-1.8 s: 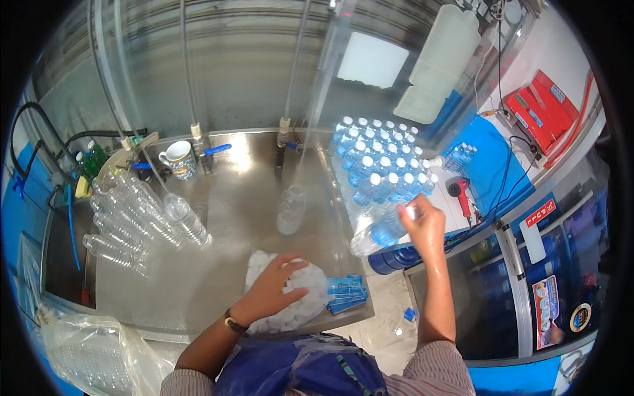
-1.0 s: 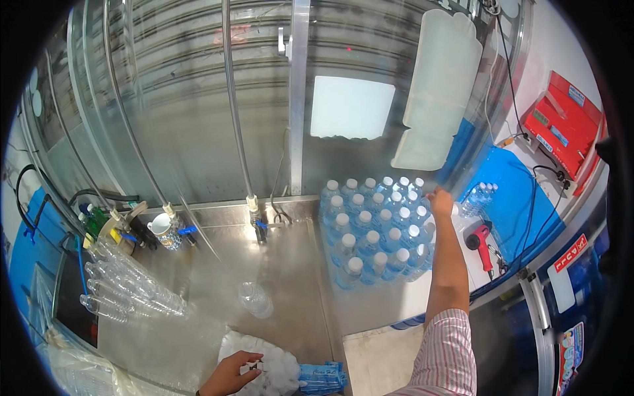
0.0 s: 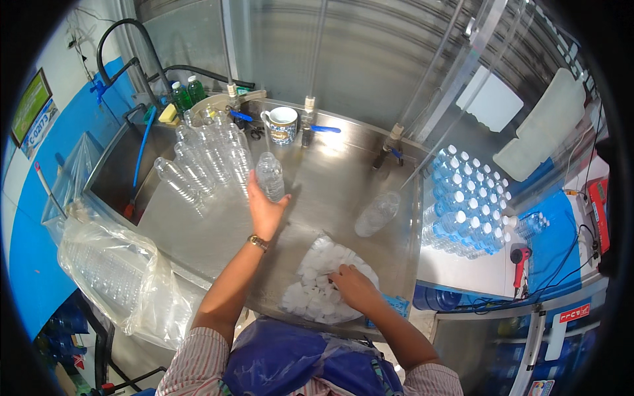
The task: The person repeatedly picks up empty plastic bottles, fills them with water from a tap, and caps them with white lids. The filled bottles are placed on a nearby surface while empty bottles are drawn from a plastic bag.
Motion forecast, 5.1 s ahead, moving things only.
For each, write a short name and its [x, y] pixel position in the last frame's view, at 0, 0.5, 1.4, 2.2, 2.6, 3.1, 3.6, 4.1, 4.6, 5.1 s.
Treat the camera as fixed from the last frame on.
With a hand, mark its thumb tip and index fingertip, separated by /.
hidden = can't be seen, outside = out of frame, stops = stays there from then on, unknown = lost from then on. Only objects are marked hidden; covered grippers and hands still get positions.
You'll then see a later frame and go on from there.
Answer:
clear plastic bottle: [269, 177] [274, 174] [273, 179] [273, 218] [273, 218] [264, 216] [231, 202] stops
clear plastic bottle: [240, 161] [240, 161] [240, 161] [247, 168] [283, 176] [275, 173] [284, 159] [284, 176] [323, 186] [284, 180]
white bottle cap: hidden [344, 279] hidden [280, 189] [257, 195] [274, 203] [236, 186] stops
left hand: [286, 195]/[250, 171] [287, 193]/[262, 168] [281, 207]/[267, 179] [255, 192]/[237, 171] [275, 200]/[271, 175] [282, 231]/[269, 204] [251, 216]/[237, 196] [252, 218]/[238, 196] stops
right hand: [338, 288]/[335, 280] [350, 286]/[346, 272] [289, 176]/[283, 172] [287, 188]/[280, 180] [273, 219]/[263, 199] [287, 182]/[298, 150] [283, 164]/[297, 131] [292, 161]/[302, 144] [317, 175]/[294, 186] [280, 185]/[297, 153]

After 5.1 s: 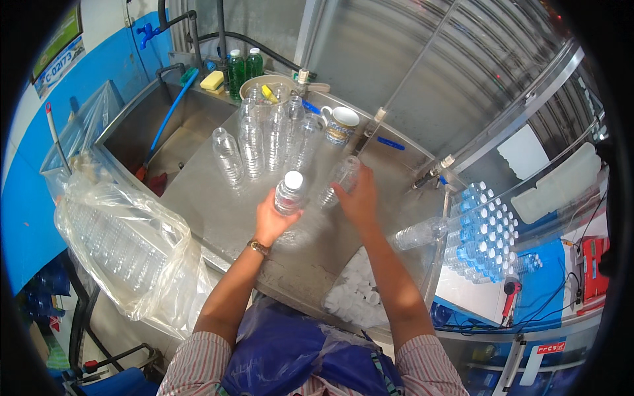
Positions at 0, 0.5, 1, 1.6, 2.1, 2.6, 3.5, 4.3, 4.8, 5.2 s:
clear plastic bottle: [289, 195] [344, 260] [379, 265] [395, 269] [385, 211] [383, 212] [385, 211] [504, 291] [499, 257] hidden
white bottle cap: [293, 180] [382, 210] [408, 246] [423, 260] [393, 197] [396, 196] [397, 198] [515, 284] [506, 249] hidden
blue label sleeve: hidden hidden hidden hidden [404, 309] [410, 271] [384, 214] [503, 291] hidden hidden
left hand: [300, 213]/[286, 189] [337, 273]/[362, 261] [355, 299]/[364, 273] [367, 290]/[369, 252] [385, 232]/[375, 198] [412, 284]/[409, 284] [381, 227]/[381, 186] [384, 286]/[391, 278] [387, 288]/[393, 280] [377, 282]/[389, 272]
right hand: [332, 185]/[357, 158] [394, 214]/[376, 200] [404, 239]/[397, 241] [425, 247]/[418, 248] [404, 310]/[406, 305] [408, 273]/[414, 269] [389, 206]/[398, 192] [510, 280]/[517, 282] [504, 245]/[508, 244] [473, 256]/[470, 261]

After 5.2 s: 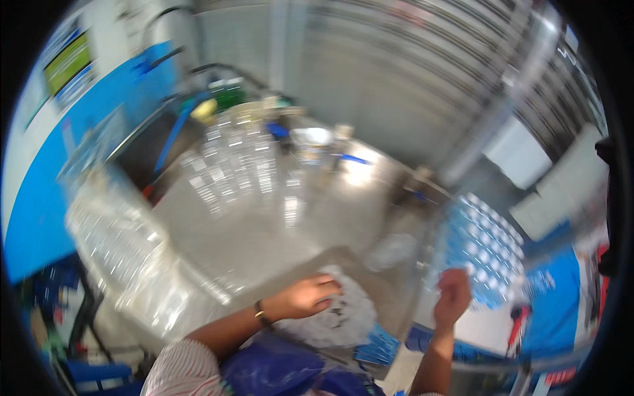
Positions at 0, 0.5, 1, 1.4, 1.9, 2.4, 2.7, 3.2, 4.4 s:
clear plastic bottle: [390, 251] [390, 251] [390, 251] [390, 251] [390, 251] [390, 251] [390, 251] [382, 247] [325, 216]
clear plastic bottle: hidden hidden [166, 287] [158, 227] [201, 181] stops
clear plastic bottle: hidden hidden hidden [115, 263] [127, 218] [297, 251] [357, 206] stops
clear plastic bottle: hidden hidden hidden hidden [168, 246] [367, 287] [414, 279] [402, 252] [392, 249]
large plastic bag of empty bottles: [139, 262] [112, 257] [137, 260] [133, 252] [125, 255] stops
left hand: [329, 302]/[342, 293] [127, 241]/[126, 239] [152, 279]/[143, 262] [132, 274]/[124, 263] [155, 257]/[174, 230] [306, 274]/[314, 241] [357, 223]/[350, 193] [369, 263]/[359, 230] [335, 284]/[332, 280]
right hand: [446, 278]/[442, 284] [144, 253]/[138, 254] [183, 296]/[180, 292] [170, 238]/[173, 208] [237, 216]/[248, 207] [343, 296]/[379, 285] [401, 282]/[425, 275] [378, 268]/[397, 256] [390, 248]/[414, 231]

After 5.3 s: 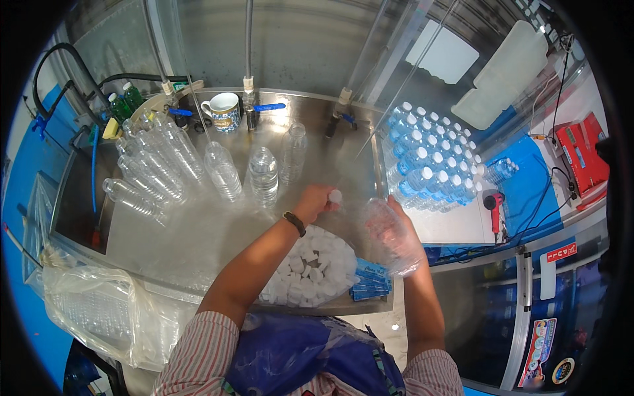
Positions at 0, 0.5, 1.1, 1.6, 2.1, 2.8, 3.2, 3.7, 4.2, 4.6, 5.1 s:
clear plastic bottle: [263, 175] [263, 175] [263, 175] [263, 175] [265, 169] [306, 239] [294, 276] [305, 241] [282, 232] [282, 286] [307, 218]
clear plastic bottle: [390, 236] [354, 197] [342, 178] [337, 205] [344, 196] [338, 185] stops
white bottle cap: [335, 197] [332, 190] [263, 150] [267, 152] [269, 148] [329, 204] [347, 221] [333, 214] [302, 200] [330, 233] [328, 196]
left hand: [333, 186]/[338, 189] [330, 186]/[335, 183] [273, 162]/[275, 144] [282, 178]/[252, 146] [282, 191]/[260, 170] [306, 277]/[312, 247] [297, 291]/[319, 271] [296, 277]/[290, 242] [284, 272]/[278, 242] [267, 296]/[305, 292] [294, 250]/[281, 216]
right hand: [389, 199]/[372, 201] [353, 194]/[369, 171] [343, 178]/[354, 154] [350, 178]/[336, 182] [349, 182]/[353, 174] [335, 210]/[331, 190] [354, 213]/[342, 215] [333, 213]/[324, 214] [322, 215]/[321, 202] [329, 224]/[319, 222] [354, 216]/[348, 216]

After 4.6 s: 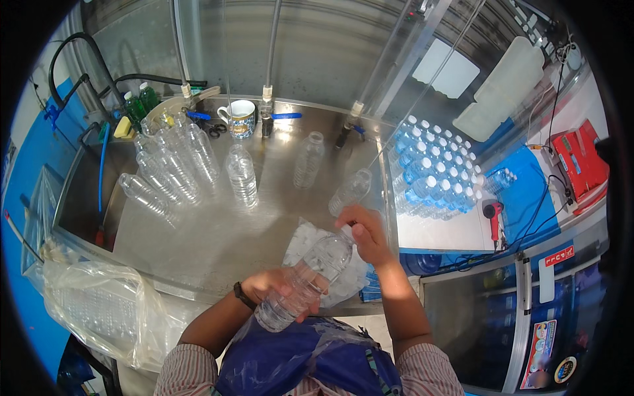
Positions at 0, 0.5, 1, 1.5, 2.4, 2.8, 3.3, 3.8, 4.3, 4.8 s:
clear plastic bottle: [305, 279] [321, 221] [300, 179] [300, 181] [318, 192] [459, 235] [467, 195] hidden hidden hidden
white bottle cap: [349, 231] [341, 201] [302, 162] [306, 163] [333, 179] [479, 218] [475, 185] hidden hidden hidden
blue label sleeve: hidden hidden [375, 267] [317, 218] [315, 195] [461, 233] hidden hidden hidden hidden
left hand: [288, 291]/[321, 289] [308, 252]/[295, 220] [307, 206]/[288, 182] [323, 221]/[320, 215] [309, 212]/[288, 168] [317, 255]/[323, 245] [323, 257]/[330, 246] [311, 254]/[315, 241] [254, 237]/[253, 218] [263, 190]/[235, 157]
right hand: [348, 223]/[338, 222] [365, 220]/[359, 220] [380, 262]/[380, 258] [329, 213]/[331, 206] [324, 181]/[331, 168] [469, 215]/[477, 216] [469, 184]/[476, 183] [376, 234]/[374, 230] [326, 262]/[322, 257] [328, 269]/[335, 266]

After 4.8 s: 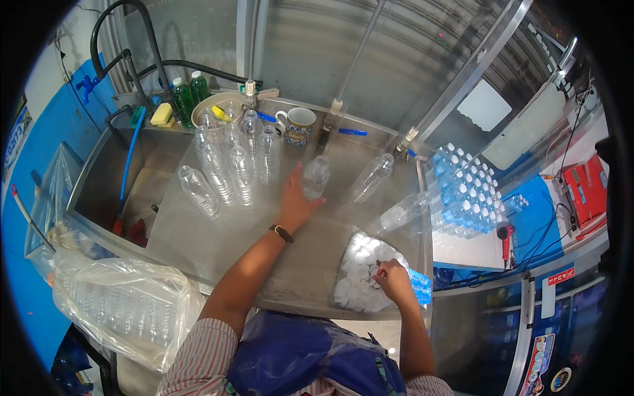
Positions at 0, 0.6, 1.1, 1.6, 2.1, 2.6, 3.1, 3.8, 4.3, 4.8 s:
clear plastic bottle: [316, 178] [315, 180] [315, 185] [320, 221] [316, 223] [316, 223] [286, 215] [244, 202] stops
clear plastic bottle: [267, 156] [267, 156] [267, 156] [267, 156] [279, 179] [314, 180] [317, 168] [321, 168] [322, 197] [317, 192]
white bottle cap: [377, 271] [342, 222] [325, 205] [308, 188] [321, 206] [317, 203] [291, 202] [247, 186] stops
left hand: [321, 200]/[298, 164] [317, 203]/[299, 175] [317, 215]/[298, 184] [311, 236]/[298, 205] [282, 189]/[273, 156] [310, 197]/[300, 162] [296, 229]/[276, 201] [263, 214]/[243, 195] [263, 213]/[244, 196] [266, 213]/[240, 193]
right hand: [375, 277]/[382, 274] [338, 225]/[333, 215] [305, 180]/[298, 178] [307, 186]/[301, 183] [327, 213]/[316, 195] [318, 216]/[320, 193] [316, 174]/[327, 143] [317, 171]/[331, 149] [325, 182]/[311, 188] [316, 191]/[326, 166]

